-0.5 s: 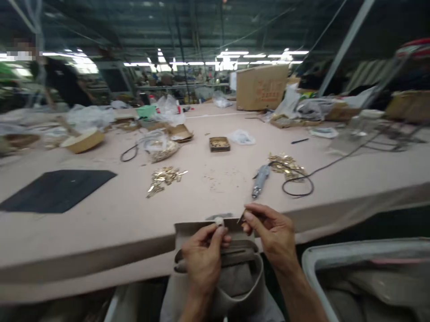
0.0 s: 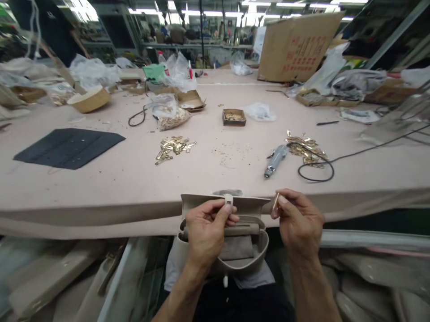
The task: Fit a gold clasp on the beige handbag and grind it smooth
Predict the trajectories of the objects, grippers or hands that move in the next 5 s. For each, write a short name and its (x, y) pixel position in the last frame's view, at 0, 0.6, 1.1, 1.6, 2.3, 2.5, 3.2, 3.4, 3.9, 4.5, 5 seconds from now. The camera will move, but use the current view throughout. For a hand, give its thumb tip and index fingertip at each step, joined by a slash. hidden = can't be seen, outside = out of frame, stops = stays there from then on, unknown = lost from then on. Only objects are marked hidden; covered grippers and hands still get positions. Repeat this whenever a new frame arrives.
beige handbag: (227, 238) (226, 233) (226, 233) (225, 240) (219, 239) (219, 239) (210, 242) (210, 243) (215, 247) (218, 248) (224, 247)
gold clasp plate: (275, 205) (279, 249) (263, 206) (244, 195) (236, 193) (231, 196) (220, 201) (221, 202) (223, 208) (225, 219) (232, 220)
left hand: (232, 205)/(232, 203) (233, 206)/(232, 204) (234, 202)/(234, 201) (235, 199)/(237, 195) (231, 197)/(233, 194) (230, 196)/(232, 193) (222, 200)/(231, 194) (224, 200)/(233, 197) (229, 205)/(226, 205) (228, 201)/(226, 214) (233, 202)/(230, 218)
right hand: (283, 198)/(281, 194) (274, 241)/(269, 245) (270, 208)/(267, 195) (251, 197)/(252, 191) (239, 198)/(238, 185) (234, 193)/(234, 186) (222, 193)/(224, 190) (221, 194)/(224, 192) (223, 200)/(226, 194) (225, 209)/(233, 206) (230, 210)/(237, 208)

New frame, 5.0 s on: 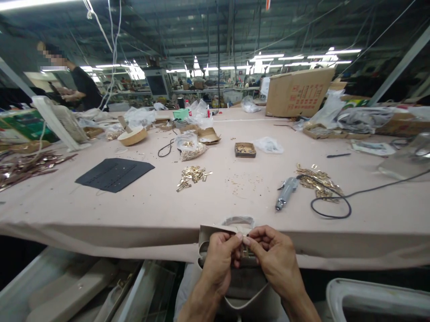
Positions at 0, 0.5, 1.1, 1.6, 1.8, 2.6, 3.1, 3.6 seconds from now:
beige handbag: (238, 277) (238, 279) (241, 286) (241, 286) (241, 286) (240, 282) (239, 276) (234, 251)
gold clasp plate: (245, 250) (242, 244) (251, 237) (251, 235) (251, 235) (246, 234) (243, 226) (241, 214)
left hand: (245, 232)/(243, 247) (245, 227)/(241, 242) (250, 233)/(253, 227) (252, 233)/(253, 231) (252, 233)/(253, 233) (253, 233)/(249, 229) (247, 222)/(247, 226) (241, 215)/(242, 219)
right hand: (243, 240)/(249, 239) (251, 253)/(238, 246) (250, 223)/(247, 228) (251, 228)/(247, 229) (250, 221)/(249, 233) (245, 224)/(245, 229) (241, 212)/(242, 221) (240, 194)/(243, 202)

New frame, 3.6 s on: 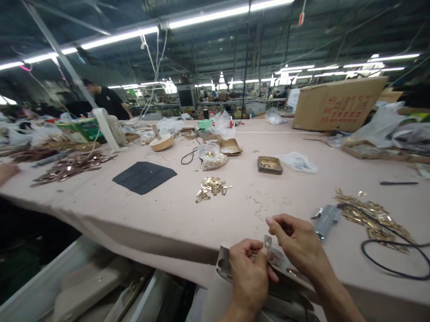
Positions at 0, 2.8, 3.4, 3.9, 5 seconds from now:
beige handbag: (259, 293) (243, 304) (248, 303) (248, 301) (245, 299)
gold clasp plate: (267, 244) (261, 230) hidden hidden hidden
gold clasp backing frame: hidden (271, 223) (261, 231) (262, 231) (264, 237)
left hand: (268, 246)/(269, 252) (268, 233)/(274, 235) (262, 234)/(272, 230) (262, 235)/(271, 231) (268, 243)/(271, 234)
right hand: (268, 220)/(270, 230) (282, 222)/(280, 215) (265, 226)/(266, 222) (265, 226)/(265, 223) (269, 233)/(264, 227)

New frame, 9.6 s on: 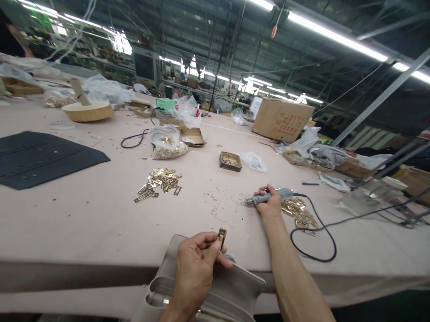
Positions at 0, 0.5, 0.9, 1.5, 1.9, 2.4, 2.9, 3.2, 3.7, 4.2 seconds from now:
beige handbag: (205, 291) (205, 288) (205, 289) (206, 288) (205, 289) (205, 294) (195, 318) (195, 321) stops
gray corded rotary tool: (274, 203) (269, 196) (269, 196) (268, 195) (268, 195) (269, 197) (281, 206) (282, 210) (281, 213) (280, 214)

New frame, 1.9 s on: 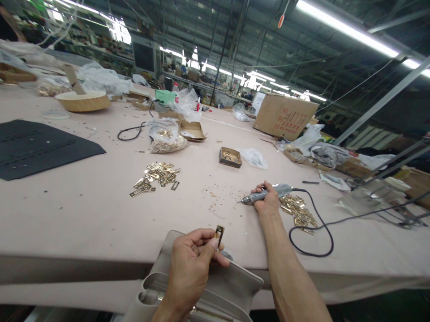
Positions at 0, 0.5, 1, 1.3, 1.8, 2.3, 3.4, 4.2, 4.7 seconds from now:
beige handbag: (200, 288) (200, 293) (190, 316) (189, 321) outside stops
gray corded rotary tool: (268, 193) (269, 195) (283, 206) (285, 212) (283, 216) (283, 218) (275, 214) (282, 213) (284, 214)
right hand: (264, 181)/(265, 186) (268, 182)/(269, 187) (278, 188)/(276, 193) (272, 194)/(272, 203) (264, 198)/(266, 207) (263, 198)/(265, 206) (247, 196)/(251, 206) (260, 194)/(261, 201) (260, 194)/(262, 201)

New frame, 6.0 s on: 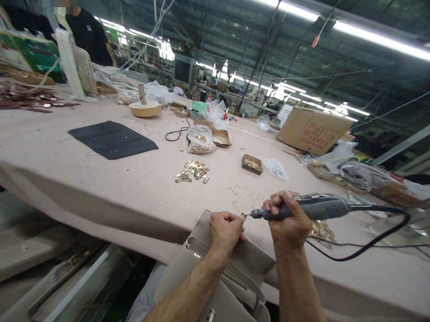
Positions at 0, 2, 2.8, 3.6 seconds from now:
beige handbag: (216, 273) (224, 269) (233, 257) (235, 242)
gray corded rotary tool: (304, 209) (307, 196) (292, 196) (287, 195)
right hand: (287, 195)/(286, 202) (306, 184)/(303, 188) (292, 187)/(292, 191) (285, 185)/(285, 190)

